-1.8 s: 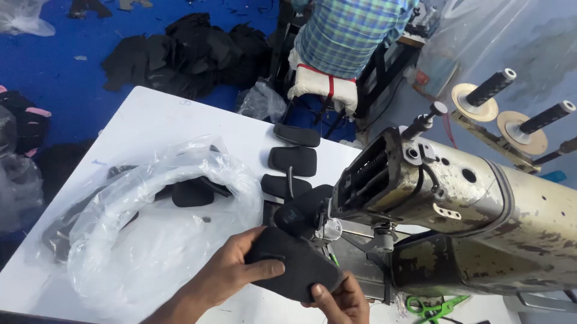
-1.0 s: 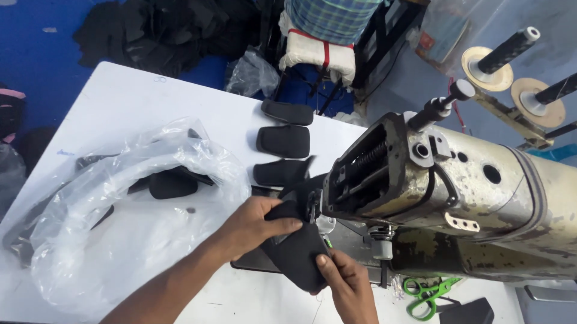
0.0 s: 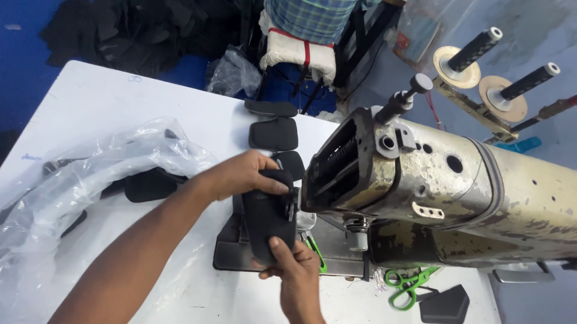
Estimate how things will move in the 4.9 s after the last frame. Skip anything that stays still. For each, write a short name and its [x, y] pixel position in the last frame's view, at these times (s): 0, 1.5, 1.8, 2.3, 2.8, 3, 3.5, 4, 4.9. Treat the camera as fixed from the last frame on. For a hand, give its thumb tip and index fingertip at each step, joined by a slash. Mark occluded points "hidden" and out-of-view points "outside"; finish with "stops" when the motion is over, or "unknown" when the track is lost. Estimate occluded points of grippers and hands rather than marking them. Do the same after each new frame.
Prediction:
black padded fabric piece: [269, 216] [253, 231] [254, 218] [260, 208] [265, 217] stops
clear plastic bag: [104, 225] [104, 225] [104, 225] [104, 225] [104, 225] [109, 243] [124, 241] [131, 241] [136, 243]
left hand: [284, 193]/[286, 189] [257, 253]/[261, 258] [258, 233]/[260, 238] [259, 200]/[253, 202] [175, 211]/[169, 180] [172, 202]/[182, 173] [216, 209]/[211, 176] [224, 201]/[218, 187] [159, 258]/[147, 238]
right hand: [275, 241]/[266, 243] [291, 253]/[288, 246] [284, 250]/[279, 256] [268, 246]/[264, 255] [203, 214]/[239, 181] [215, 197]/[222, 184] [226, 201]/[234, 186] [236, 194]/[225, 199] [182, 265]/[188, 230]

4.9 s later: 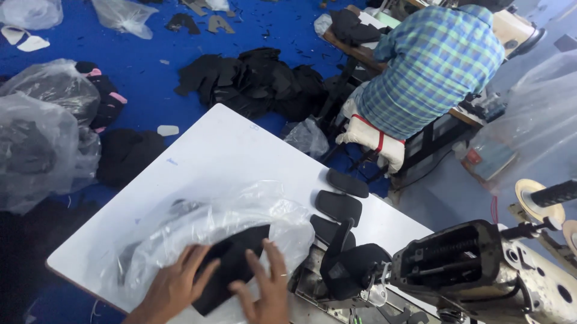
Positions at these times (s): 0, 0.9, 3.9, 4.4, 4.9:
black padded fabric piece: hidden [226, 293] [300, 317] [310, 317] [318, 318]
clear plastic bag: [216, 252] [224, 262] [230, 223] stops
left hand: [212, 270]/[206, 247] [229, 254]/[214, 239] outside/[308, 306] [319, 315]/[325, 302] [336, 314]/[337, 301]

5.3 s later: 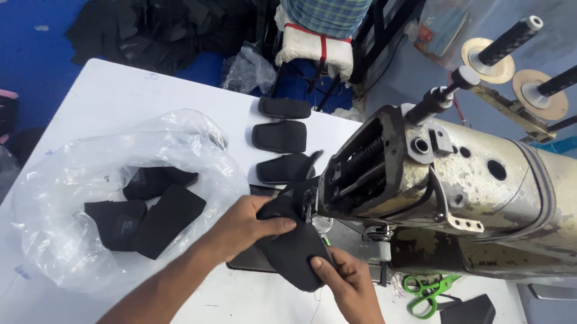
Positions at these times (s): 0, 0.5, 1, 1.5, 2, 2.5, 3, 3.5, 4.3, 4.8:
black padded fabric piece: [296, 245] [292, 239] [290, 223] [283, 194] [263, 219] [274, 236] [278, 215] [288, 208] stops
black padded fabric piece: [169, 221] [169, 221] [169, 221] [169, 221] [169, 221] [169, 221] [169, 221] [186, 212] [173, 211] [267, 274]
left hand: [292, 227]/[295, 220] [292, 219]/[292, 216] [295, 205]/[294, 197] [283, 179]/[283, 169] [252, 220]/[254, 206] [271, 257]/[276, 253] [276, 237]/[278, 231] [193, 187]/[192, 187] [167, 200]/[170, 201] [227, 291]/[234, 267]
right hand: [316, 261]/[309, 264] [303, 260]/[293, 257] [292, 248]/[281, 254] [284, 228]/[273, 235] [298, 232]/[286, 239] [302, 252]/[299, 244] [301, 247]/[296, 256] [287, 280]/[284, 281] [292, 280]/[286, 285] [294, 282]/[298, 247]

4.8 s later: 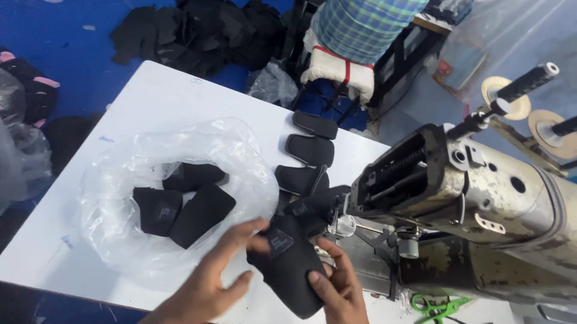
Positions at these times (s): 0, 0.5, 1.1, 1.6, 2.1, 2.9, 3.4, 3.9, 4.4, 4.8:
black padded fabric piece: [290, 265] [303, 261] [315, 238] [310, 228] [306, 198] [292, 236] [302, 220] [309, 199] [323, 198] [323, 198]
black padded fabric piece: [193, 176] [193, 176] [193, 176] [193, 176] [193, 176] [193, 176] [193, 176] [193, 176] [196, 170] [206, 182]
left hand: [256, 275]/[266, 253] [298, 251]/[303, 240] [320, 216]/[316, 216] [320, 203]/[321, 198] [317, 182]/[318, 176] [279, 250]/[285, 243] [299, 235]/[300, 235] [303, 207]/[301, 203] [188, 188]/[185, 153] [195, 191]/[192, 178]
right hand: [313, 276]/[316, 245] [331, 283]/[319, 264] [328, 253]/[321, 257] [317, 243]/[304, 247] [306, 224]/[295, 229] [324, 239]/[315, 237] [319, 254]/[312, 258] [310, 240]/[301, 246] [302, 272]/[296, 276] [299, 278]/[294, 281]

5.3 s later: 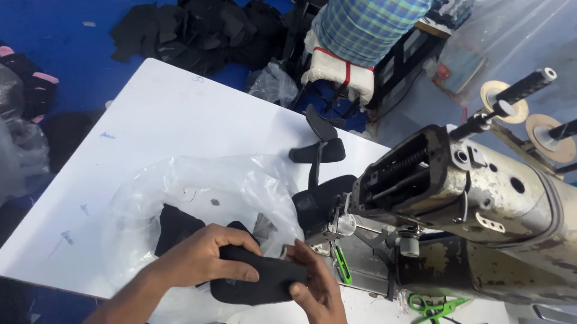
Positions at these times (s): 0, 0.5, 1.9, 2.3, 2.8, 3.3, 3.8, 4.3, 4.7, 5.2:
black padded fabric piece: [259, 277] [297, 266] [318, 232] [319, 226] [319, 203] [301, 201] [295, 228] [309, 224] [312, 211] [326, 202]
left hand: [256, 272]/[259, 255] [277, 251]/[284, 251] [314, 214]/[314, 218] [316, 206]/[314, 207] [322, 191]/[320, 188] [294, 191]/[287, 183] [278, 232]/[279, 222] [298, 242]/[298, 240] [303, 230]/[303, 224] [269, 229]/[265, 225]
right hand: [295, 282]/[300, 248] [344, 279]/[321, 260] [329, 254]/[323, 258] [320, 249]/[312, 251] [309, 232]/[297, 237] [317, 231]/[304, 235] [317, 233]/[305, 237] [316, 256]/[313, 252] [318, 247]/[309, 250] [261, 292]/[270, 273]

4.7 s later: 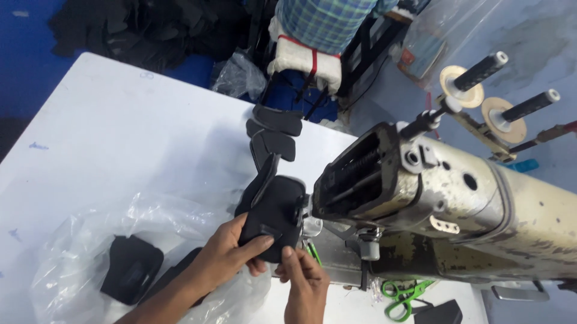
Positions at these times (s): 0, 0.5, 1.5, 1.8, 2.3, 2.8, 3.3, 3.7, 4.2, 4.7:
black padded fabric piece: [274, 219] [291, 206] stops
black padded fabric piece: [132, 268] [132, 268] [114, 239] [104, 226] [147, 220] [133, 198] [98, 220] [228, 252] [291, 270] [303, 255]
black padded fabric piece: [176, 274] [176, 274] [176, 274] [176, 274] [162, 206] [145, 191] stops
clear plastic bag: [149, 265] [149, 265] [126, 244] [119, 237] [119, 225] [120, 210] [123, 203] stops
left hand: [269, 236]/[271, 228] [234, 237]/[231, 232] [154, 252]/[122, 217] [124, 247]/[130, 208] [186, 253]/[197, 220] [172, 217]/[141, 185] [99, 221]/[106, 214] [181, 238]/[190, 209] [270, 262]/[275, 252] [293, 242]/[290, 234]
right hand: [289, 249]/[280, 253] [234, 298]/[243, 278] [219, 220]/[226, 198] [209, 238]/[199, 215] [221, 215]/[211, 196] [199, 241]/[200, 217] [221, 233]/[219, 222] [271, 253]/[277, 224] [321, 281]/[311, 262] [312, 271]/[307, 275]

